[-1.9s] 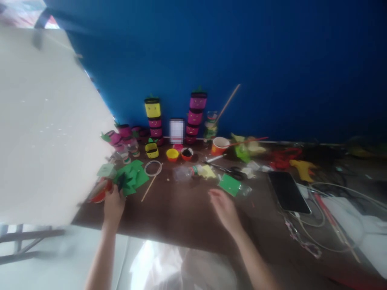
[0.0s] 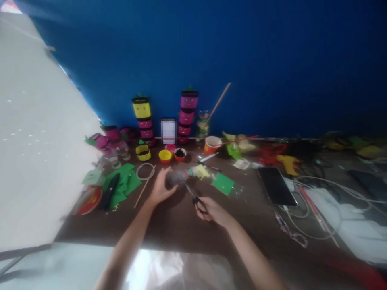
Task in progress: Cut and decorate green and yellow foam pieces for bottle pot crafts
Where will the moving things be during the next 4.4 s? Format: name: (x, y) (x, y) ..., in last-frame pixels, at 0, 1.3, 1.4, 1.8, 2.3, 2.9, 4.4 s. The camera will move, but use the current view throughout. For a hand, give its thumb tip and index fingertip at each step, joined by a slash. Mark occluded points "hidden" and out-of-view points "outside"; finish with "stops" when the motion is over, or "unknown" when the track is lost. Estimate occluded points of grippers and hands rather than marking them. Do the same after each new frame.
black-handled scissors: (196, 199) (199, 186) (198, 185) (198, 185) (197, 184) (193, 185) (190, 186)
right hand: (197, 202)/(198, 209) (200, 181)/(207, 196) (198, 180)/(206, 195) (196, 177)/(204, 189) (194, 176)/(202, 188) (188, 182)/(199, 197) (186, 185)/(194, 198)

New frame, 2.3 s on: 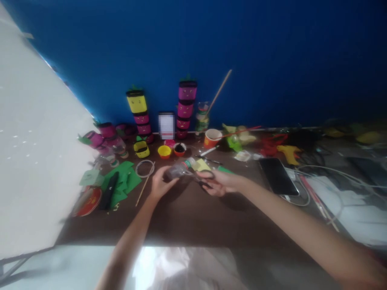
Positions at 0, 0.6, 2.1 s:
right hand: (195, 171)/(204, 183) (189, 178)/(201, 192) (187, 181)/(196, 194)

